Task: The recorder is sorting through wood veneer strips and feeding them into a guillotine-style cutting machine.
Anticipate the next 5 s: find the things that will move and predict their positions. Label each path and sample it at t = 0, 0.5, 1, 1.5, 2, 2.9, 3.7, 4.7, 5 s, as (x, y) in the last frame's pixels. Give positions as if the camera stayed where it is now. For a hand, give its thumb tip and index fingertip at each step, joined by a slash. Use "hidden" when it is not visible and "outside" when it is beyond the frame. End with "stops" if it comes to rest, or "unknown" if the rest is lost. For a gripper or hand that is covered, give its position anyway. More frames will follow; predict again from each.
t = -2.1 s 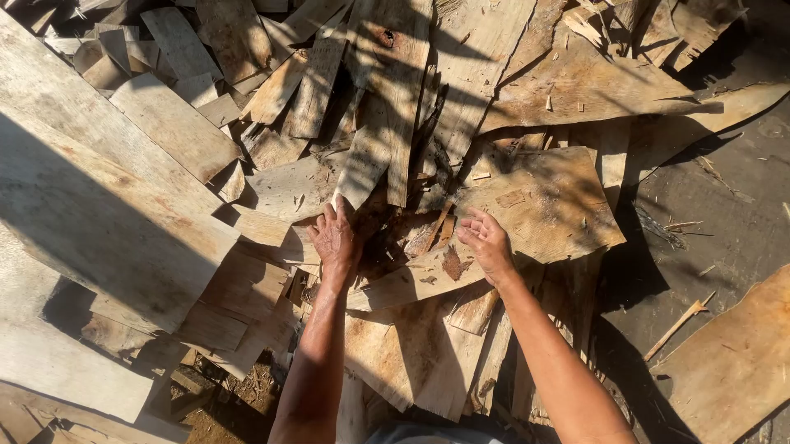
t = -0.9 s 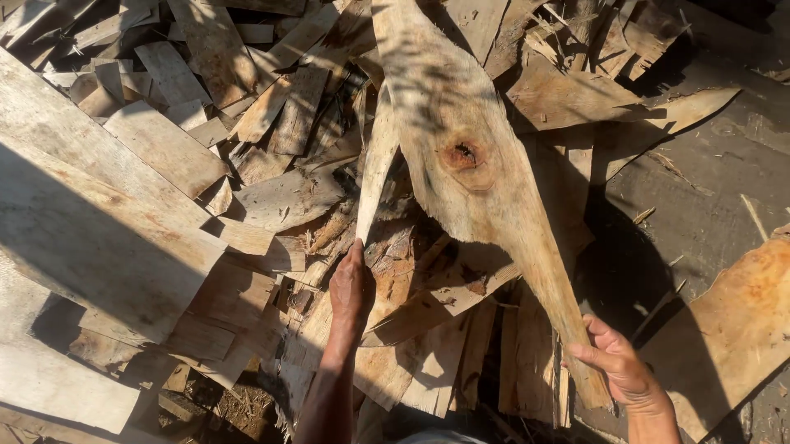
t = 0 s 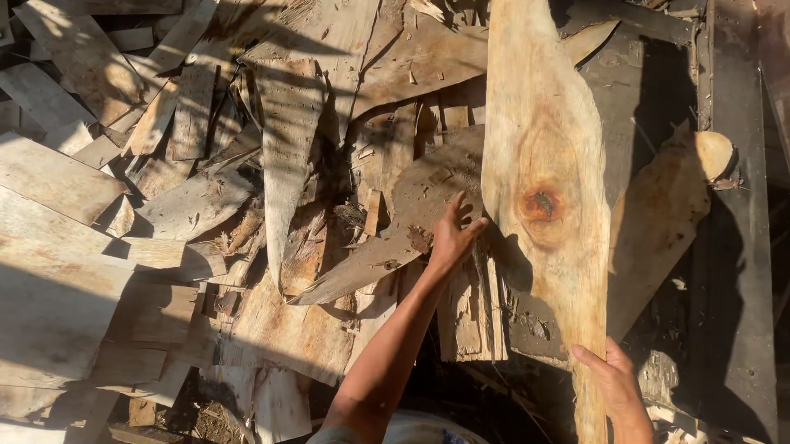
tapered veneer strip with dark knot: (543, 185) (592, 92) stops
narrow triangular veneer strip: (288, 142) (283, 127) (167, 121) (173, 151) (202, 135) stops
curved cleaver-shaped veneer piece: (420, 216) (420, 216) (420, 216) (420, 216) (420, 216) (420, 216) (411, 243) (359, 283) (355, 297)
long pale veneer sheet with ragged end: (333, 43) (333, 43) (336, 50) (442, 114) (524, 240) (633, 246) (626, 239) stops
wide veneer sheet with orange knothole: hidden hidden hidden hidden hidden (500, 84) (500, 84) (463, 60) (448, 86)
left hand: (486, 223)/(460, 191) (268, 232)/(256, 213) (223, 249)/(240, 247) (223, 258)/(233, 261) (422, 253)/(418, 241) (538, 261)/(524, 236) (330, 275)/(322, 278) (365, 295)/(343, 263) (374, 220)/(368, 211)
right hand: (575, 348)/(574, 332) (432, 224)/(443, 202) (356, 135)/(380, 137) (510, 167)/(517, 152) (606, 376)/(611, 356) (635, 437)/(638, 426) (466, 210)/(490, 179) (464, 140)/(458, 146) (469, 172)/(475, 191)

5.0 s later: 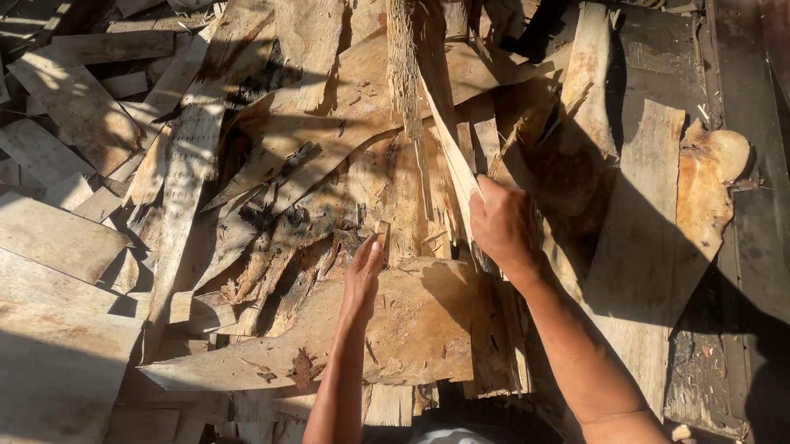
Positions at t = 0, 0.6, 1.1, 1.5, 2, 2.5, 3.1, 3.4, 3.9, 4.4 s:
narrow triangular veneer strip: (185, 179) (185, 179) (185, 179) (185, 179) (185, 179) (185, 179) (185, 179) (185, 179) (185, 179) (396, 218)
curved cleaver-shaped veneer piece: (377, 331) (377, 331) (377, 331) (344, 332) (356, 328) (362, 346) (405, 314) (390, 312) (260, 300) (216, 317)
wide veneer sheet with orange knothole: (442, 111) (597, 292) (588, 247) stops
large split tan veneer sheet: (352, 105) (352, 105) (352, 105) (352, 105) (354, 81) (422, 131) (661, 216) (699, 244) (571, 199) (552, 193)
left hand: (380, 247)/(372, 236) (583, 201)/(573, 188) (468, 265)/(460, 249) (336, 295)/(320, 276) (352, 313)/(325, 279) (378, 334)/(368, 311) (396, 342)/(373, 320) (375, 322)/(350, 290) (254, 295)/(223, 274) (389, 248)/(366, 236)
right hand: (470, 192)/(478, 210) outside/(652, 436) unknown

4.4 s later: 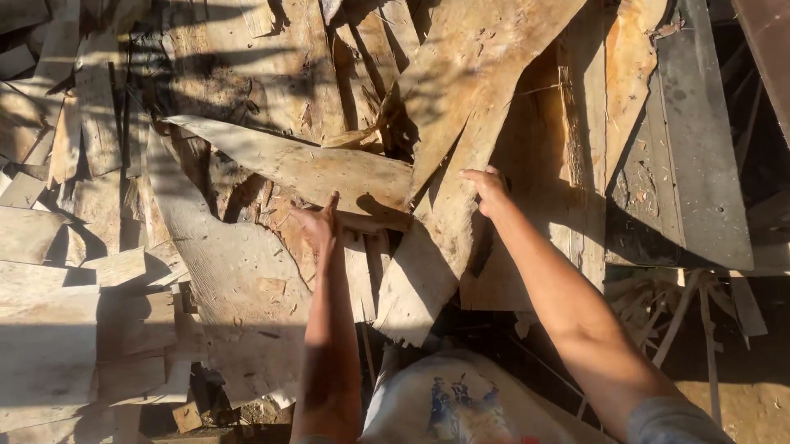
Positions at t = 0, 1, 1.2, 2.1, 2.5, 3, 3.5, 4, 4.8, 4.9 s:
narrow triangular veneer strip: (315, 170) (191, 260) (209, 254) stops
wide veneer sheet with orange knothole: (537, 166) (537, 166) (537, 166) (557, 172) (530, 161) (514, 148) (557, 166) (556, 174) (653, 173) (634, 199)
large split tan veneer sheet: (469, 99) (487, 110) (490, 119) (464, 112) (416, 103) (420, 121) (416, 135) (418, 145) (436, 123) (436, 123)
left hand: (329, 202)/(301, 196) (198, 263)/(172, 267) (254, 225)/(210, 221) (340, 211)/(346, 207) (332, 238)/(315, 221) (464, 308)/(434, 298) (427, 304)/(417, 307) (480, 288)/(475, 290) (495, 229)/(464, 204) (466, 226)/(435, 200)
right hand: (459, 173)/(484, 168) (443, 164)/(442, 171) (434, 239)/(414, 214) (549, 266)/(585, 246) (541, 248)/(586, 220) (556, 138)/(565, 119) (640, 126)/(640, 116) (591, 240)/(619, 217) (687, 254)/(685, 248) (669, 258)/(666, 250)

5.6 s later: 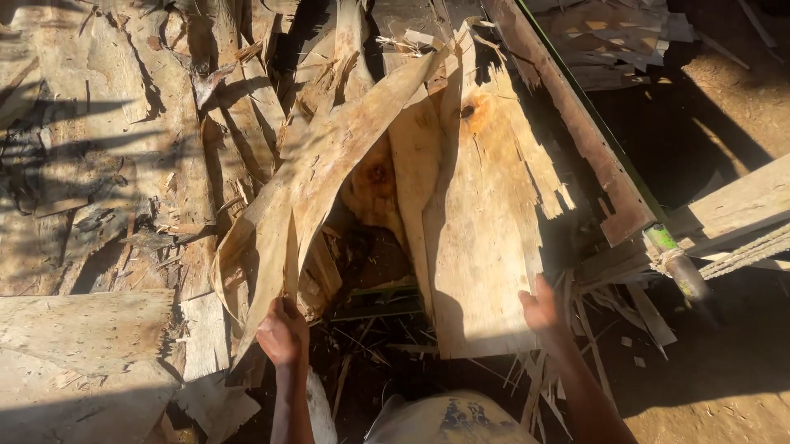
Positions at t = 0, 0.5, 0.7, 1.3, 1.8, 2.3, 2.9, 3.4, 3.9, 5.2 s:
wide veneer sheet with orange knothole: (488, 222) (438, 202) (401, 245) (346, 266) (303, 283) (371, 294) (402, 199) (429, 171) (437, 178) (474, 168)
large split tan veneer sheet: (309, 179) (445, 134) stops
cutter blade with green lever handle: (574, 123) (574, 123) (574, 123) (574, 123) (574, 123) (574, 123) (574, 123) (643, 169) (713, 128) (664, 129)
left hand: (288, 297)/(297, 309) (319, 290)/(350, 283) (293, 346)/(338, 311) unknown
right hand: (520, 291)/(534, 275) (469, 289)/(475, 274) (416, 326)/(409, 318) (416, 314)/(391, 317) (426, 277)/(420, 278) (469, 304)/(462, 301) (591, 293)/(562, 283) (630, 329)/(631, 301) (699, 301)/(694, 281) (652, 305)/(655, 285)

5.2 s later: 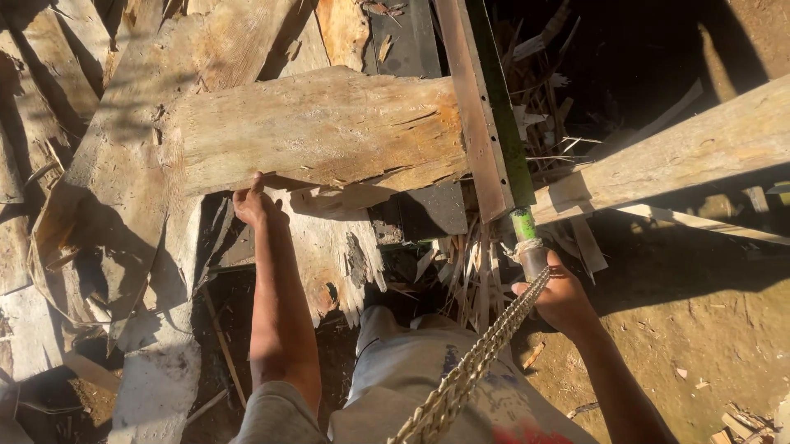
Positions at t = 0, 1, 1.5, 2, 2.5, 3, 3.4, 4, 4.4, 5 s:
wide veneer sheet with orange knothole: (321, 133) (297, 105) (290, 95) (324, 124) (324, 124) (324, 124) (324, 124) (324, 124) (324, 124) (307, 151)
small splintered veneer offcut: hidden hidden hidden hidden (417, 184) (417, 184) (387, 172) (417, 215) (470, 237) (493, 292)
cutter blade with green lever handle: (488, 105) (470, 112) (469, 104) (483, 108) (503, 94) (466, 116) (471, 112) (478, 117) stops
left hand: (259, 176)/(254, 185) (243, 190)/(244, 156) (242, 139)/(207, 124) (520, 239)/(535, 229) (634, 260)/(554, 265) (547, 249)/(539, 249) (352, 193)/(328, 169) (392, 250)/(385, 248) (420, 241)/(418, 245) (354, 186)/(346, 194)
right hand: (516, 287)/(525, 257) (506, 280)/(524, 255) (505, 270)/(523, 242) (508, 274)/(518, 258) (540, 264)/(545, 281) (498, 298)/(501, 276) (514, 287)/(521, 267) (544, 270)/(505, 260) (460, 275)/(451, 264) (488, 286)/(486, 276)

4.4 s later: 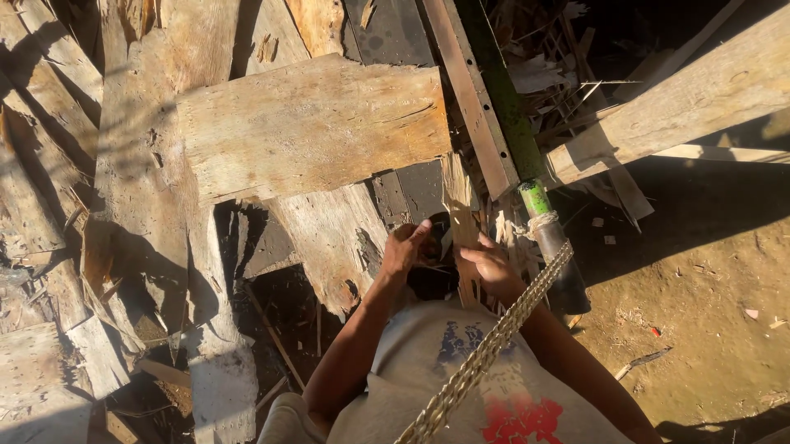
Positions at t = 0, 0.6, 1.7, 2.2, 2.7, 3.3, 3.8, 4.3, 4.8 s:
wide veneer sheet with orange knothole: (315, 128) (295, 149) (383, 160) (369, 126) (358, 136) (345, 155) (342, 144) (365, 134) (359, 128)
small splintered veneer offcut: (463, 222) (497, 274) hidden hidden hidden hidden hidden hidden hidden
cutter blade with green lever handle: (481, 92) (481, 92) (481, 92) (481, 92) (481, 92) (441, 126) (439, 126) (447, 120) (458, 113)
left hand: (425, 226)/(425, 230) (358, 176)/(351, 185) (358, 205)/(358, 190) (401, 198)/(368, 176) (366, 224)/(354, 220) (380, 222)/(373, 227) (388, 202)/(383, 201) (380, 206)/(374, 191) (386, 198)/(377, 188)
right hand: (469, 258)/(459, 247) (501, 266)/(499, 256) (462, 288)/(448, 255) (427, 258)/(417, 258) (452, 256)/(445, 255) (532, 272)/(518, 236) (501, 294)/(526, 244) (513, 290)/(534, 235) (530, 294)/(555, 234)

